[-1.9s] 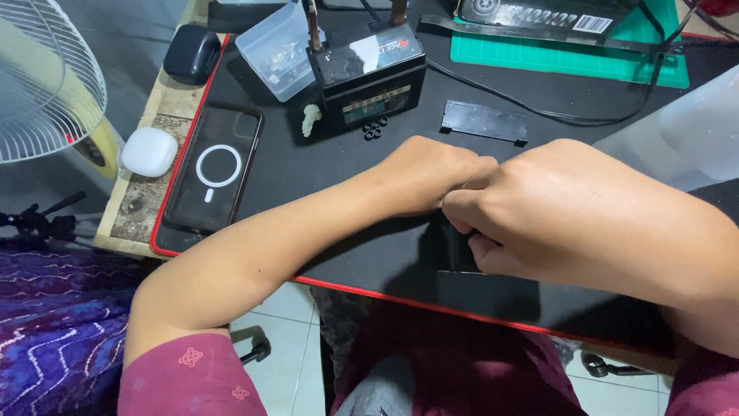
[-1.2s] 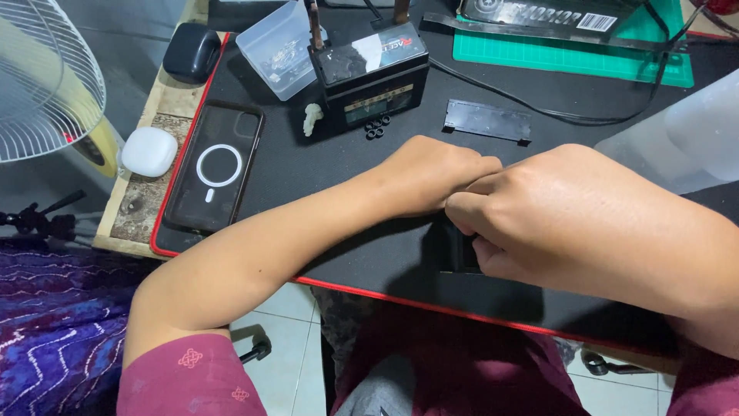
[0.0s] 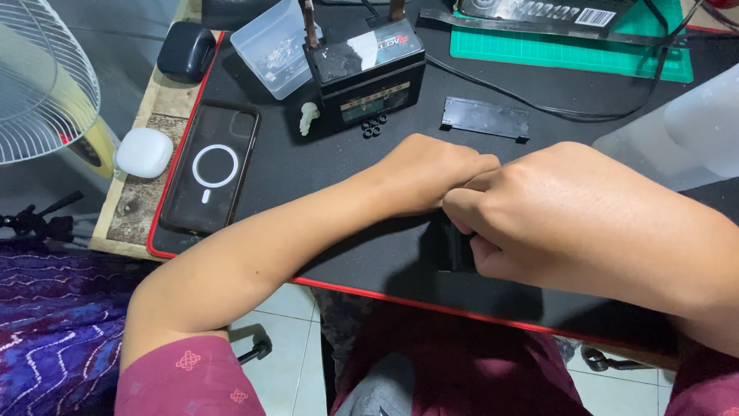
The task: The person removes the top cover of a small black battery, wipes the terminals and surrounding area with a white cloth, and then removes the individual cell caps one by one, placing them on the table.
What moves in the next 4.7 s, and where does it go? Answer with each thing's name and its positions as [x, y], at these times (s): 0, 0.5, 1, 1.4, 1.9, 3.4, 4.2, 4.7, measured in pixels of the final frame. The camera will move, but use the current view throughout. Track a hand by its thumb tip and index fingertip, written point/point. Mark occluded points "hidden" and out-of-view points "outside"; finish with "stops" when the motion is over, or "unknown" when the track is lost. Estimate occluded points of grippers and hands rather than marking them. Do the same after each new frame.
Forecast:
small black rubber cell cap: hidden hidden hidden hidden hidden [465, 104] [422, 115] [420, 114]
left hand: [472, 195]/[469, 186] [469, 196]/[472, 184] [461, 189]/[475, 182] [471, 193]/[471, 184] [464, 189]/[467, 186] [481, 185]/[489, 175] stops
right hand: [498, 231]/[502, 230] [491, 234]/[506, 227] [491, 234]/[507, 241] [495, 230]/[497, 238] [495, 238]/[495, 241] [495, 116]/[484, 102] [439, 116]/[430, 115] [441, 103]/[430, 107]

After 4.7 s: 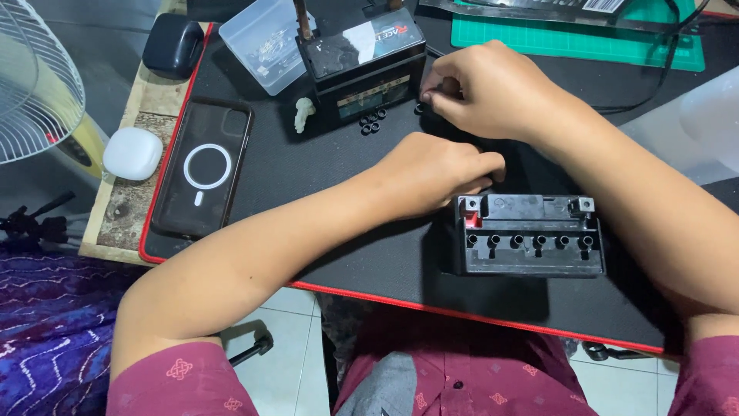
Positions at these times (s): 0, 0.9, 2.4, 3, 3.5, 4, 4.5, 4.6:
small black rubber cell cap: [420, 109] [392, 122] [384, 122] stops
right hand: [442, 97]/[430, 101] [426, 114]/[400, 117] [420, 123]/[401, 124] [398, 118]/[384, 142] [408, 116]/[390, 140] [407, 114]/[408, 136] stops

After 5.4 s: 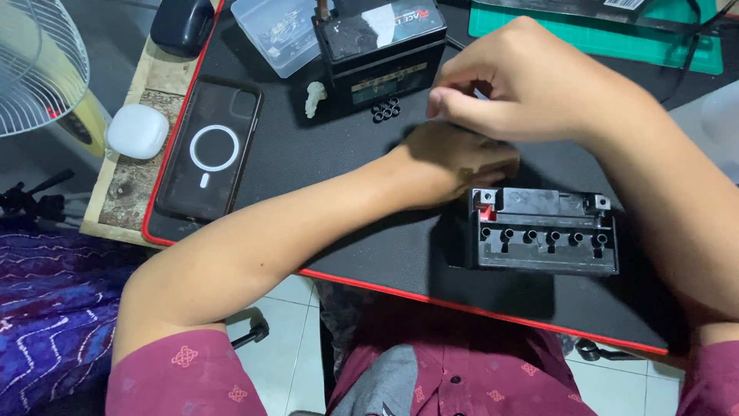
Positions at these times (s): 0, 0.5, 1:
right hand: [443, 100]/[442, 117] [502, 235]/[479, 166] [575, 316]/[608, 161]

